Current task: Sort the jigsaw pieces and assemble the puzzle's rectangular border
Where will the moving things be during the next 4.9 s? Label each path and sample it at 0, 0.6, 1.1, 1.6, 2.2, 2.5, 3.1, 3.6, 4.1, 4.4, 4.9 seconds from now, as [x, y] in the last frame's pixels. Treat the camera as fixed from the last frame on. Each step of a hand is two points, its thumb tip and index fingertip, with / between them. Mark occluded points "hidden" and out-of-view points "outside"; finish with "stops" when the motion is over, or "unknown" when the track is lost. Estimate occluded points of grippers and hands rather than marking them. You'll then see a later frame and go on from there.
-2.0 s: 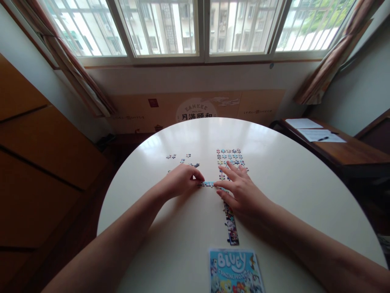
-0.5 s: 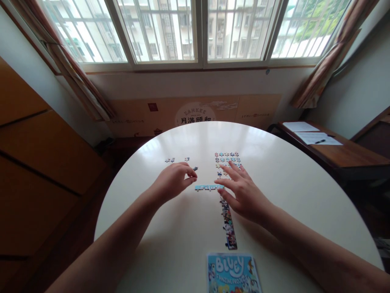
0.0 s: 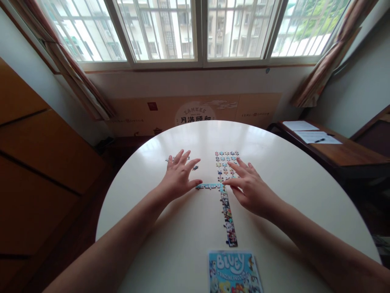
left hand: [200, 181]/[199, 162] [199, 183]/[198, 165] [187, 170]/[197, 171] [192, 177]/[206, 183] [168, 161]/[173, 161] [166, 160]/[172, 158] [159, 154]/[168, 155] [157, 157]/[165, 157] [162, 176]/[159, 179] [163, 177]/[158, 179] [169, 174]/[155, 180]
right hand: [234, 186]/[222, 185] [229, 190]/[221, 189] [231, 187]/[218, 184] [234, 183]/[224, 182] [260, 182]/[260, 186] [261, 189]/[257, 191] [259, 193]/[260, 202] [251, 190]/[251, 202] [251, 188]/[250, 201] stops

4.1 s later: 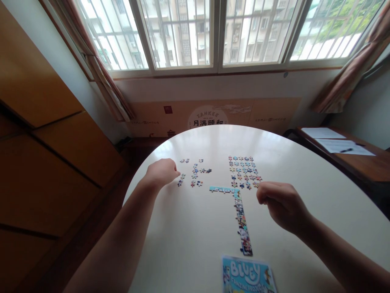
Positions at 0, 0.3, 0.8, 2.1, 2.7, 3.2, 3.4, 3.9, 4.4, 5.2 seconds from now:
left hand: [177, 176]/[174, 178] [178, 176]/[174, 178] [184, 174]/[171, 179] [210, 183]/[212, 185] [214, 179]/[212, 180] [210, 173]/[210, 174] [207, 171]/[208, 172] [197, 161]/[190, 166] [195, 164]/[193, 165] [204, 172]/[207, 168]
right hand: [268, 195]/[267, 208] [269, 195]/[267, 208] [271, 194]/[268, 205] [246, 211]/[243, 209] [253, 249]/[244, 247] [254, 248]/[248, 248] [251, 237]/[258, 241] [260, 214]/[277, 218] [257, 212]/[273, 214] [249, 213]/[267, 218]

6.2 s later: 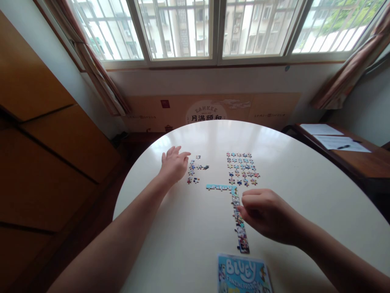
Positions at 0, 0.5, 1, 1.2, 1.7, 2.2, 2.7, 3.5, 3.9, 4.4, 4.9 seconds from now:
dark jigsaw corner piece: [198, 157] [205, 165] [212, 175] stops
left hand: [187, 157]/[190, 155] [207, 160]/[207, 160] [213, 174]/[212, 173] [214, 176]/[212, 174] [205, 168]/[212, 170] [210, 175]/[212, 174] [212, 176]/[212, 174] [209, 174]/[210, 172] [191, 172]/[193, 173] [196, 183]/[198, 181] [204, 182]/[207, 179]
right hand: [243, 210]/[263, 216] [243, 206]/[263, 213] [246, 206]/[267, 215] [246, 207]/[268, 217] [246, 207]/[268, 217] [247, 203]/[269, 210] [249, 207]/[274, 213] [245, 212]/[264, 216] [244, 212]/[264, 216] [243, 213]/[262, 215] [246, 211]/[267, 216]

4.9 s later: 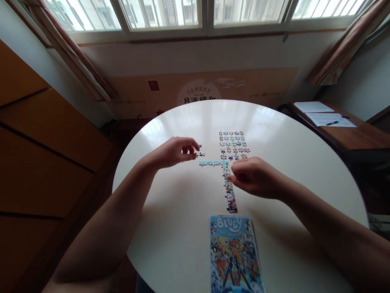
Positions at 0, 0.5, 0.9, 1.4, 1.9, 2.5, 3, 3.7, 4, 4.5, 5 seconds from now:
navy and cream jigsaw piece: [193, 155] [202, 167] [211, 178] [224, 204] [227, 205] [227, 205] [223, 207] stops
black patterned jigsaw piece: [199, 146] [199, 146] [199, 146] [199, 146] [199, 146] [199, 146] [199, 146] [199, 146] [199, 144] [200, 146] [216, 198]
left hand: [195, 158]/[198, 155] [208, 174]/[207, 173] [210, 178]/[217, 182] [221, 202]/[228, 206] [224, 203]/[232, 207] [225, 202]/[225, 204] [212, 158]/[206, 162] [195, 143]/[195, 141] [198, 145]/[198, 146] [198, 146]/[199, 146] [214, 197]/[214, 198]
right hand: [232, 178]/[250, 180] [236, 194]/[239, 196] [244, 199]/[236, 207] [236, 199]/[243, 202] [236, 200]/[242, 204] [238, 200]/[245, 205] [235, 202]/[246, 204] [234, 202]/[253, 207] [236, 198]/[253, 204] [236, 200]/[252, 206] [233, 202]/[248, 207]

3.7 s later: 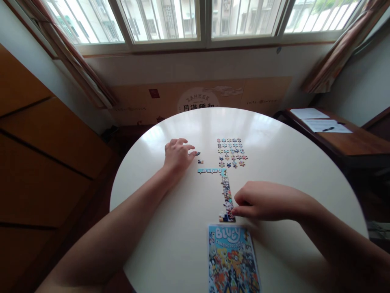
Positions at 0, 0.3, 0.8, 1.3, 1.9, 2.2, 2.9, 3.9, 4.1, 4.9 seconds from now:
dark jigsaw corner piece: [200, 161] [200, 161] [200, 161] [200, 161] [200, 161] [200, 161] [200, 161] [200, 161] [200, 162] [204, 208]
black patterned jigsaw piece: [197, 153] [198, 154] [200, 155] [215, 209] [219, 217] [217, 217] stops
left hand: [194, 152]/[194, 150] [197, 154]/[197, 155] [197, 155]/[198, 155] [213, 208]/[213, 209] [215, 216]/[217, 218] [216, 216]/[216, 217] [216, 216]/[213, 215] [198, 160]/[200, 156] [201, 160]/[202, 160] [204, 206]/[205, 205]
right hand: [233, 213]/[252, 218] [235, 209]/[253, 215] [235, 210]/[251, 217] [232, 213]/[248, 218] [230, 215]/[244, 218] [231, 215]/[243, 218] [229, 214]/[244, 218] [230, 205]/[247, 212] [228, 199]/[238, 204] [228, 220]/[222, 225]

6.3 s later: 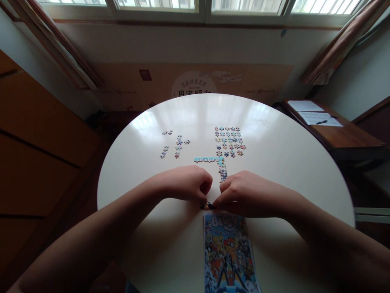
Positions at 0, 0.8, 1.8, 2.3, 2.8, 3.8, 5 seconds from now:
left hand: [204, 204]/[202, 199] [205, 206]/[200, 199] [204, 200]/[182, 201] [195, 204]/[183, 204] [192, 200]/[178, 199] [156, 134]/[161, 129] [153, 124]/[158, 122]
right hand: [222, 205]/[218, 213] [228, 190]/[225, 195] [231, 205]/[251, 207] [234, 204]/[253, 203] [237, 200]/[253, 202] [241, 194]/[258, 199] [241, 194]/[258, 198]

